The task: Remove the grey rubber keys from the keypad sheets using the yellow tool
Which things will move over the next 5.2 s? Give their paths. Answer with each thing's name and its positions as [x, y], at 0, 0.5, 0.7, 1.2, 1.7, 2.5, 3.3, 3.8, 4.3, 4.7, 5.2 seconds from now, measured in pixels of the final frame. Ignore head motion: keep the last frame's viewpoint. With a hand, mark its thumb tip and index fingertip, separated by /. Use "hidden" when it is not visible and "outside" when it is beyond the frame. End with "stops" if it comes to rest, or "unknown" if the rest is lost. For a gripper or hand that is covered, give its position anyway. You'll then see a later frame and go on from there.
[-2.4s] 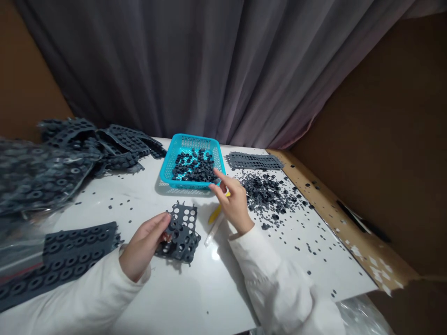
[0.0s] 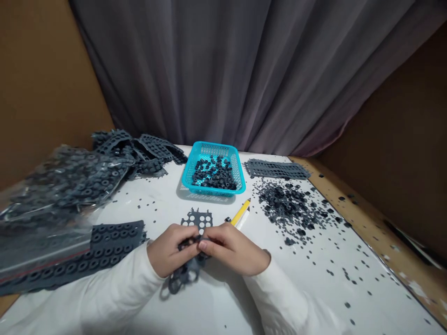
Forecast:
nearly emptied grey keypad sheet: [191, 248] [175, 245] [166, 231] [188, 251] [196, 244] [190, 248] [182, 248] [187, 258] [187, 259] [184, 250] [181, 244]
left hand: [205, 246]/[200, 251] [184, 212]/[189, 228] [174, 197]/[178, 217] [194, 216]/[187, 228] [199, 219]/[199, 218] [194, 234]/[197, 235] [188, 213]/[196, 230] [197, 229]/[198, 243] [196, 224]/[191, 243] [192, 213]/[189, 224] [186, 208]/[186, 214]
right hand: [199, 246]/[213, 256] [198, 212]/[200, 233] [195, 197]/[194, 218] [210, 215]/[211, 220] [233, 214]/[223, 211] [195, 241]/[207, 243] [202, 208]/[208, 223] [193, 233]/[208, 245] [197, 219]/[202, 234] [197, 211]/[200, 223] [191, 203]/[193, 215]

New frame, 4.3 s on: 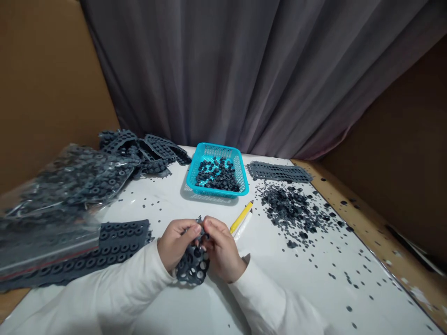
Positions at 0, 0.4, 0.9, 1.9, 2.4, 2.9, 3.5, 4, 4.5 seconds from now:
nearly emptied grey keypad sheet: [193, 259] [190, 249] [187, 243] [194, 254] [192, 246] [195, 257] [195, 256] [192, 252] [196, 251]
left hand: [203, 225]/[197, 243] [198, 214]/[194, 225] [192, 209]/[191, 215] [197, 224]/[196, 242] [195, 212]/[191, 220] [202, 234]/[196, 249] [202, 229]/[195, 251] [195, 223]/[183, 246] [192, 218]/[187, 234]
right hand: [203, 220]/[207, 235] [202, 212]/[205, 223] [197, 204]/[198, 215] [203, 226]/[210, 243] [201, 214]/[204, 225] [199, 231]/[210, 246] [204, 221]/[209, 239] [223, 207]/[223, 227] [230, 207]/[220, 230]

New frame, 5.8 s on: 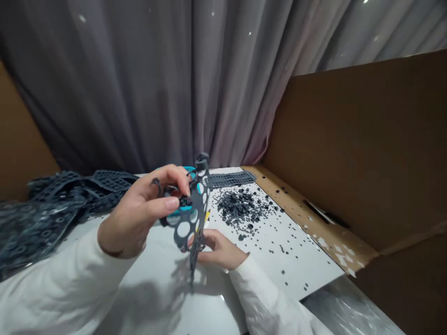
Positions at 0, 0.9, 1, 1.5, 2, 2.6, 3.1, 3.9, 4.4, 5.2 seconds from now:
nearly emptied grey keypad sheet: [193, 212] [230, 178] stops
grey keypad sheet full of keys: outside outside outside outside outside outside [12, 325] outside [158, 290] [158, 314]
clear plastic bag of keypad sheets: [31, 234] [31, 234] [31, 234] [31, 234] outside outside outside stops
left hand: [181, 197]/[181, 194] [223, 197]/[222, 187] [220, 206]/[222, 196] [17, 308]/[37, 275] outside outside [34, 284]/[60, 267] outside/[122, 310] [158, 236]/[162, 228] [165, 249]/[170, 250]
right hand: [195, 264]/[191, 247] [247, 181]/[248, 178] [247, 184]/[248, 181] [218, 246]/[208, 225] unknown

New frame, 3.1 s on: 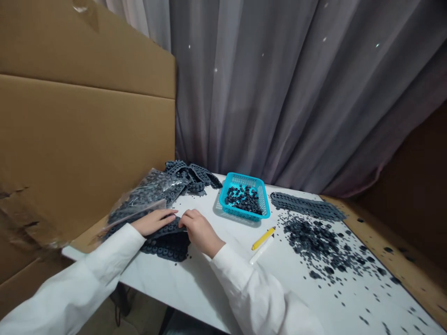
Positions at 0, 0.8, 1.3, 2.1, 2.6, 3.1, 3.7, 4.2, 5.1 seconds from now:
grey keypad sheet full of keys: [159, 233] [260, 292] [236, 259] [232, 262] [236, 257] [237, 254] [239, 254] [239, 255] [239, 248]
left hand: [174, 217]/[179, 215] [230, 259]/[242, 252] [236, 224]/[236, 220] [239, 238]/[240, 241] [239, 238]/[241, 231] [237, 228]/[236, 234] [231, 219]/[231, 226] [226, 216]/[219, 212] [236, 230]/[229, 221]
right hand: [187, 224]/[179, 230] [267, 231]/[269, 250] [251, 223]/[249, 219] [240, 242]/[246, 246] [239, 239]/[246, 249] [241, 229]/[242, 239] [260, 216]/[254, 228] [268, 217]/[259, 231] [246, 221]/[247, 220]

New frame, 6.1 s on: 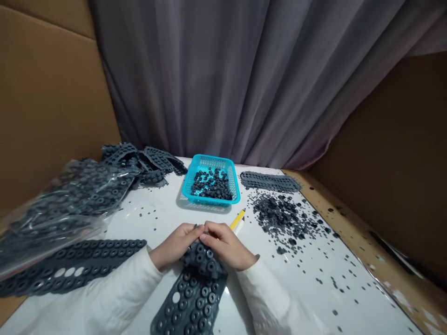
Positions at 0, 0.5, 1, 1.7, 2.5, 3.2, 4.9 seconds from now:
grey keypad sheet full of keys: [197, 283] [193, 283] [190, 289] [201, 279] [200, 279] [199, 279] [209, 266]
left hand: [206, 225]/[203, 244] [200, 208]/[198, 216] [195, 205]/[194, 213] [210, 234]/[206, 232] [202, 238]/[199, 242] [201, 235]/[197, 241] [199, 251]/[210, 238]
right hand: [201, 235]/[206, 243] [206, 212]/[206, 222] [206, 210]/[204, 218] [211, 220]/[213, 231] [212, 228]/[218, 241] [213, 227]/[218, 241] [229, 226]/[231, 210]

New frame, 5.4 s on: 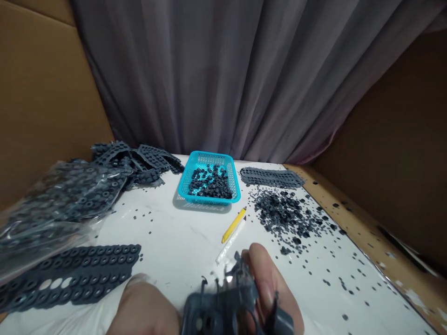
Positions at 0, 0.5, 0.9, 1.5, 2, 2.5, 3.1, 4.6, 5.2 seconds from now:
grey keypad sheet full of keys: [222, 312] [210, 326] [204, 284] [204, 292] [209, 300] [208, 288] [208, 284] [208, 293] [208, 290]
right hand: [281, 327]/[249, 290] [238, 276]/[238, 254] [210, 225]/[212, 219] [205, 237]/[214, 244] [207, 243]/[216, 254] [222, 216]/[218, 227] [242, 211]/[227, 230] [197, 251]/[203, 257] [208, 228]/[210, 238]

